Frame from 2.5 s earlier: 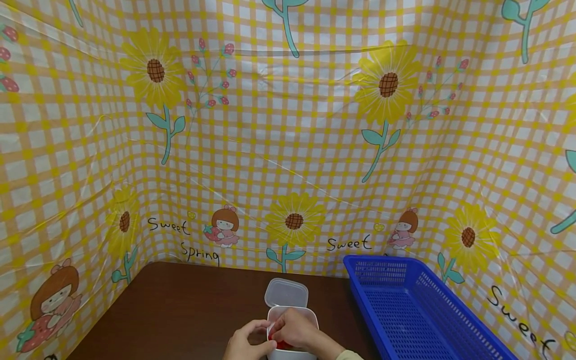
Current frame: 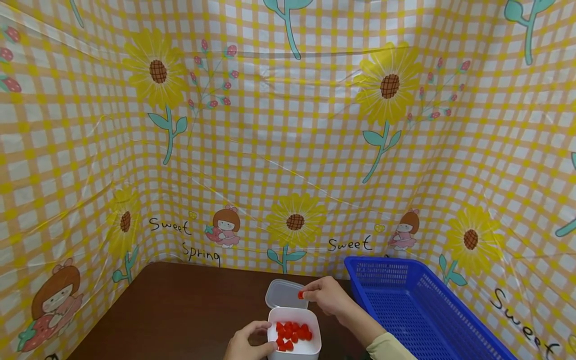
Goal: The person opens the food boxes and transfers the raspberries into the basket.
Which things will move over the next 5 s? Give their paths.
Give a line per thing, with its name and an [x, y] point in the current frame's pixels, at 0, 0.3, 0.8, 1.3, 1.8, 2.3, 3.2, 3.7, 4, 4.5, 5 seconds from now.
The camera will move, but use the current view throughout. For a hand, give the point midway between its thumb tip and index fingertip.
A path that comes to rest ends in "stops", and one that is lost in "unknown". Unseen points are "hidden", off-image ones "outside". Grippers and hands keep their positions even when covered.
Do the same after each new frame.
red raspberry: [301, 295] [305, 292] [333, 276] [354, 271] [368, 272] [384, 279] [389, 314] stops
right hand: [316, 293] [321, 289] [349, 274] [369, 269] [384, 271] [403, 278] [410, 284] [387, 276] [372, 272] [347, 272] [330, 282]

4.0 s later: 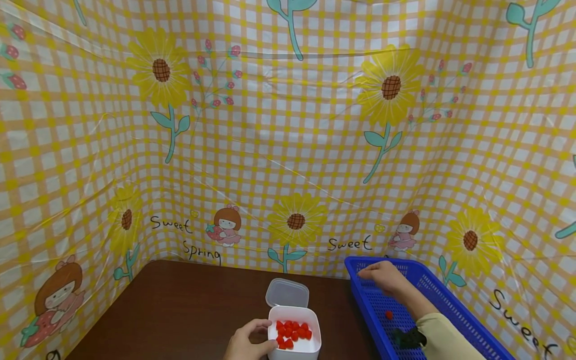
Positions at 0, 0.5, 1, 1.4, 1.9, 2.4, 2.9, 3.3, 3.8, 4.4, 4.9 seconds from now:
right hand: [373, 272] [347, 272] [330, 281] [321, 290] [310, 302] [306, 317] [305, 323] [302, 318] [300, 323] [297, 327] [297, 330]

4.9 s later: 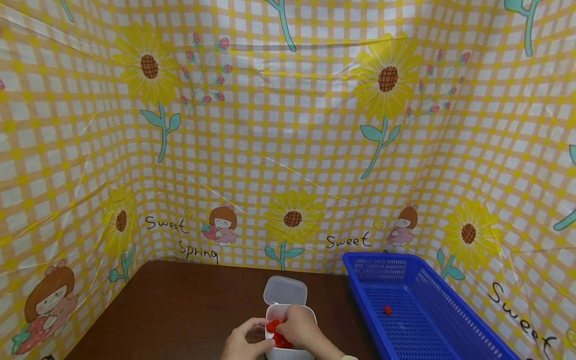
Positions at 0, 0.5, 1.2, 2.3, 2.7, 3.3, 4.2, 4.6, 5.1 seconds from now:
red raspberry: hidden hidden hidden hidden hidden hidden [288, 296] [305, 282] [327, 269]
right hand: [295, 329] [297, 328] [298, 326] [298, 325] [298, 326] [297, 320] [304, 295] [321, 279] [344, 266]

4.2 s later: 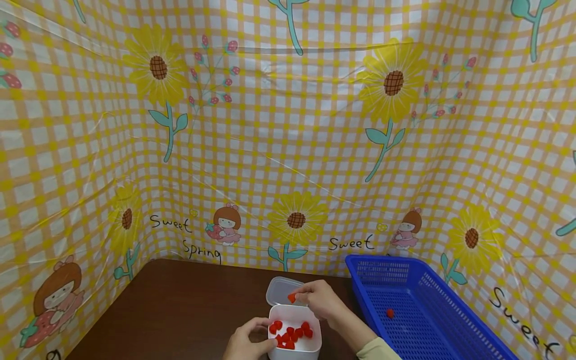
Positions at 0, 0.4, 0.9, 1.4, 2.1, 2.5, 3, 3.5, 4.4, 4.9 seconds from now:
red raspberry: [292, 297] [308, 283] [331, 271] [356, 267] [379, 278] [389, 286] [381, 303] stops
right hand: [308, 296] [324, 280] [347, 268] [371, 264] [396, 275] [407, 286] [412, 286] [392, 278] [350, 277] [327, 290]

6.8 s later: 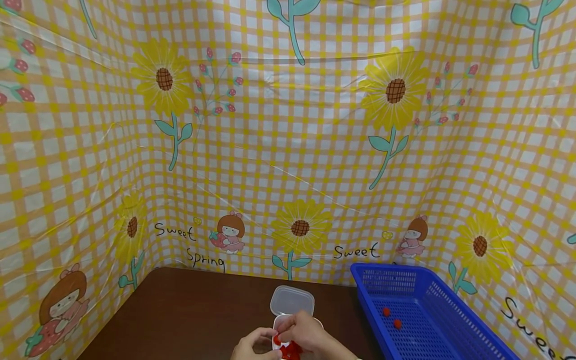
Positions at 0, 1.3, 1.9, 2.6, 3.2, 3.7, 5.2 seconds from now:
red raspberry: hidden hidden hidden hidden [280, 333] [292, 318] [362, 279]
right hand: [293, 334] [298, 333] [298, 336] [296, 335] [298, 332] [308, 317] [378, 278]

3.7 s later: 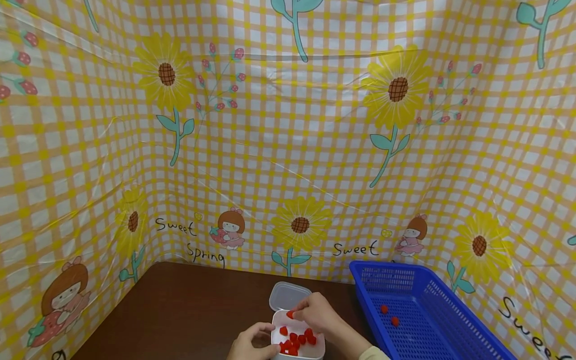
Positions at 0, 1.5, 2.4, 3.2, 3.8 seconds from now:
red raspberry: [291, 314] [361, 277] [391, 289] [391, 310] [391, 310]
right hand: [307, 313] [377, 277] [409, 289] [407, 290] [363, 280]

